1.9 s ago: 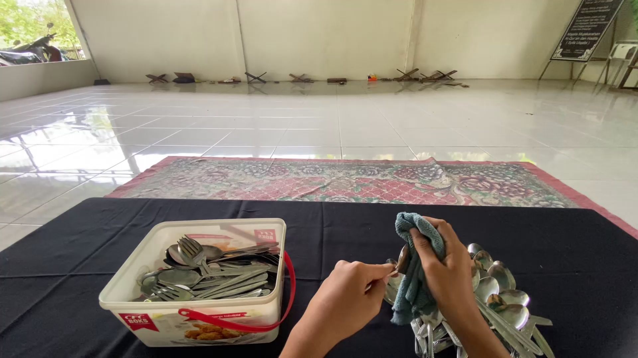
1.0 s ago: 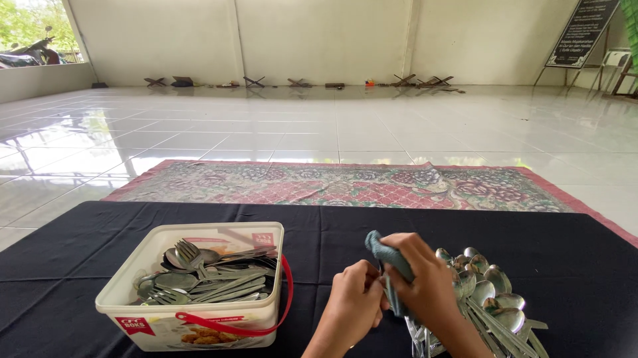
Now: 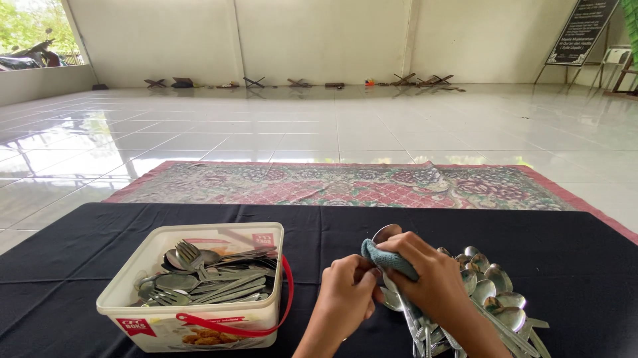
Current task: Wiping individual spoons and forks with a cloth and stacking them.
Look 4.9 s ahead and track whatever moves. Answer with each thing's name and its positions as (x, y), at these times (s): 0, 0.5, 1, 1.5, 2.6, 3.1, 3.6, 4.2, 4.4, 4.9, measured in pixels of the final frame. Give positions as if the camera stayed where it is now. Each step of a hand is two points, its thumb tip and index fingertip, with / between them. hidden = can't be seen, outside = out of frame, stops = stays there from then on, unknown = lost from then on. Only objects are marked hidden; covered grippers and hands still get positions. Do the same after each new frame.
blue-green cloth: (391, 263) (395, 275) (408, 238) (369, 248) (379, 286) (367, 311) (397, 290) (381, 328) (392, 334) (351, 348)
steel spoon: (373, 261) (371, 259) (375, 266) hidden (359, 256) (321, 257) (304, 255) (314, 264) (260, 244) (369, 293)
left hand: (374, 270)/(380, 275) (369, 266)/(372, 274) (378, 270)/(379, 278) (361, 261)/(366, 268) (347, 241)/(351, 272) (311, 221)/(316, 230) (276, 210)/(289, 216) (287, 217)/(288, 212) (221, 209)/(228, 214) (359, 237)/(355, 229)
right hand: (386, 272)/(381, 249) (380, 267)/(381, 246) (402, 240)/(407, 221) (365, 246)/(362, 227) (361, 253)/(358, 244) (331, 293)/(328, 274) (375, 252)/(367, 245) (342, 321)/(340, 312) (360, 342)/(350, 333) (336, 299)/(347, 286)

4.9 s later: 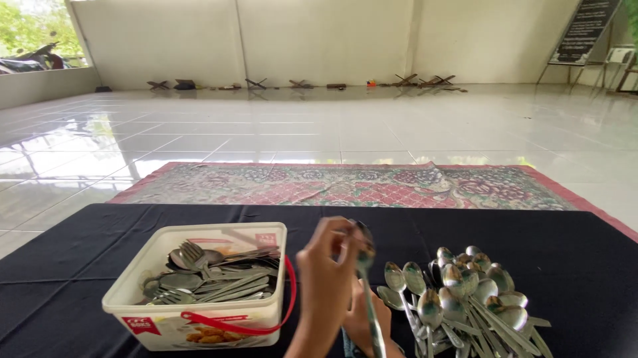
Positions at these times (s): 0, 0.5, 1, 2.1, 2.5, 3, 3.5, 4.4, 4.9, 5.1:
blue-green cloth: (350, 344) (347, 302) (348, 301) (350, 305) (351, 306) (351, 304) (350, 304) (379, 293) (379, 289) (375, 286)
steel spoon: (367, 288) (457, 292) hidden hidden hidden hidden hidden hidden hidden hidden
steel spoon: hidden hidden hidden hidden (196, 270) (189, 256) (196, 213) (347, 296) (366, 302) (366, 288)
left hand: (357, 234)/(353, 225) (453, 277)/(448, 271) (439, 266)/(426, 259) (176, 264)/(175, 255) (181, 272)/(179, 276) (175, 261)/(177, 250) (155, 201)/(154, 189) (345, 271)/(343, 258) (365, 294)/(369, 274) (362, 301)/(368, 274)
right hand: (336, 296)/(346, 283) (341, 289)/(346, 284) (342, 290)/(348, 287) (341, 289)/(346, 290) (342, 289)/(346, 291) (343, 288)/(347, 289) (343, 288)/(347, 289) (375, 265)/(368, 270) (377, 258)/(383, 245) (370, 270)/(375, 257)

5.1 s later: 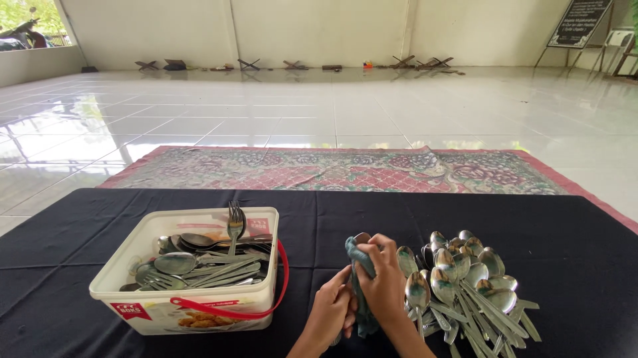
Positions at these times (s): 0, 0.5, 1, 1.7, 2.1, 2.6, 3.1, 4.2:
blue-green cloth: (361, 276) (368, 263) (355, 269) (365, 265) (351, 268) (366, 263) (365, 264) (339, 261)
steel spoon: (352, 278) (354, 285) (350, 278) (353, 286) (350, 276) (352, 283) (347, 279) (330, 272)
left hand: (347, 292)/(354, 264) (350, 294)/(357, 269) (346, 293)/(353, 272) (346, 296)/(355, 276) (342, 289)/(353, 274) (345, 293)/(356, 281) (339, 288)/(350, 275) (329, 276)/(339, 266)
right hand: (356, 261)/(361, 248) (364, 262)/(367, 243) (354, 271)/(355, 253) (362, 268)/(364, 251) (350, 272)/(354, 253) (366, 268)/(367, 245) (359, 267)/(363, 247) (341, 267)/(338, 245)

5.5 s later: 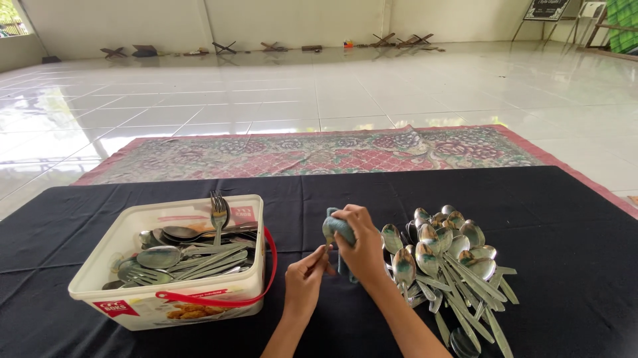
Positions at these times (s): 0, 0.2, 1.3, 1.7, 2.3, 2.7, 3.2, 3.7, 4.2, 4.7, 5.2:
blue-green cloth: (338, 234) (319, 247) (350, 234) (322, 252) (334, 270) (333, 269) (339, 282) (372, 269) (305, 238) (321, 253) (317, 246)
steel spoon: (328, 249) (318, 244) (328, 240) (311, 239) (321, 246) (329, 251) (302, 218) (284, 238) (284, 228) (285, 214) (393, 272)
left hand: (326, 255)/(329, 244) (315, 257)/(323, 257) (327, 252)/(331, 240) (310, 249)/(318, 244) (319, 252)/(301, 228) (295, 225)/(305, 222) (278, 192)/(288, 189) (254, 191)/(255, 178) (275, 185)/(283, 172) (257, 175)/(259, 155) (370, 212)/(377, 220)
right hand: (336, 231)/(335, 214) (314, 252)/(313, 238) (361, 208)/(356, 201) (314, 244)/(307, 239) (319, 241)/(316, 242) (324, 233)/(321, 234) (325, 255)/(318, 253) (347, 244)/(338, 239) (295, 248)/(298, 220) (312, 254)/(322, 230) (309, 258)/(325, 236)

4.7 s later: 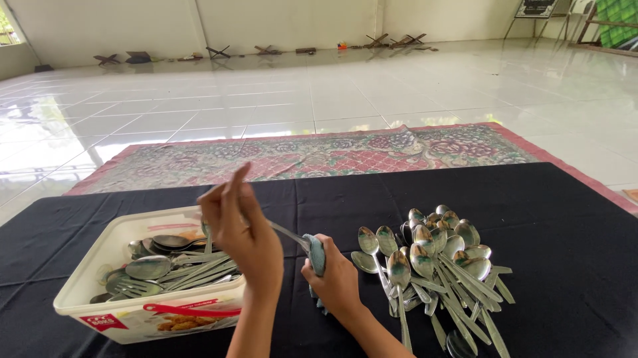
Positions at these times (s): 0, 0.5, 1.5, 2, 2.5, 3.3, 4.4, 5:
blue-green cloth: (316, 261) (313, 253) (313, 254) (311, 253) (311, 255) (332, 242) (334, 243) (329, 240)
steel spoon: (274, 227) (388, 277) (410, 293) stops
steel fork: (208, 242) (208, 242) (208, 242) (208, 242) (220, 238) (307, 250) (321, 265) (314, 265)
left hand: (247, 186)/(248, 167) (364, 217)/(371, 225) (388, 227)/(380, 223) (211, 238)/(203, 234) (219, 251)/(211, 245) (310, 252)/(314, 254) (318, 273)/(325, 263) (312, 269)/(319, 260)
right hand: (308, 262)/(316, 237) (304, 266)/(320, 243) (304, 267)/(324, 242) (310, 267)/(322, 249) (310, 267)/(321, 250) (329, 252)/(339, 235) (331, 239)/(337, 227) (329, 243)/(332, 227)

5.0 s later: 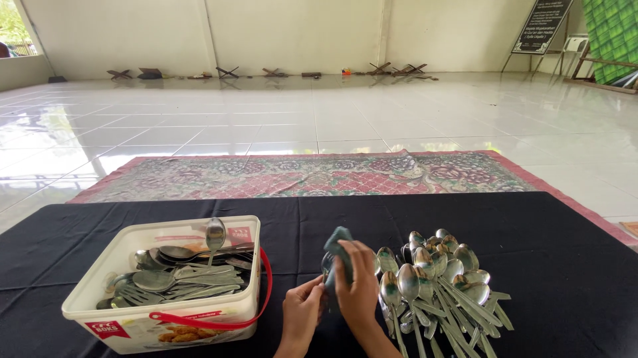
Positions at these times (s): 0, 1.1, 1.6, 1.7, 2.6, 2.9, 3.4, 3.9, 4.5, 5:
blue-green cloth: (339, 255) (343, 260) (320, 270) (329, 268) (327, 271) (339, 271) (340, 268) (323, 291) (323, 289) (310, 287)
steel fork: (324, 278) (329, 284) (317, 275) (320, 281) (323, 278) (329, 285) (329, 283) (310, 266) (317, 239) (378, 207)
left hand: (320, 284)/(326, 275) (323, 288)/(332, 281) (316, 281)/(317, 277) (319, 282)/(320, 278) (321, 289)/(325, 282) (325, 290)/(329, 285) (326, 287)/(329, 283) (308, 287)/(311, 269) (314, 236)/(316, 230) (387, 214)/(381, 213)
right hand: (339, 258)/(342, 242) (345, 251)/(352, 240) (319, 277)/(319, 257) (334, 261)/(335, 247) (332, 272)/(332, 257) (345, 263)/(346, 249) (345, 261)/(349, 247) (317, 276)/(323, 258) (311, 282)/(312, 280) (314, 276)/(321, 279)

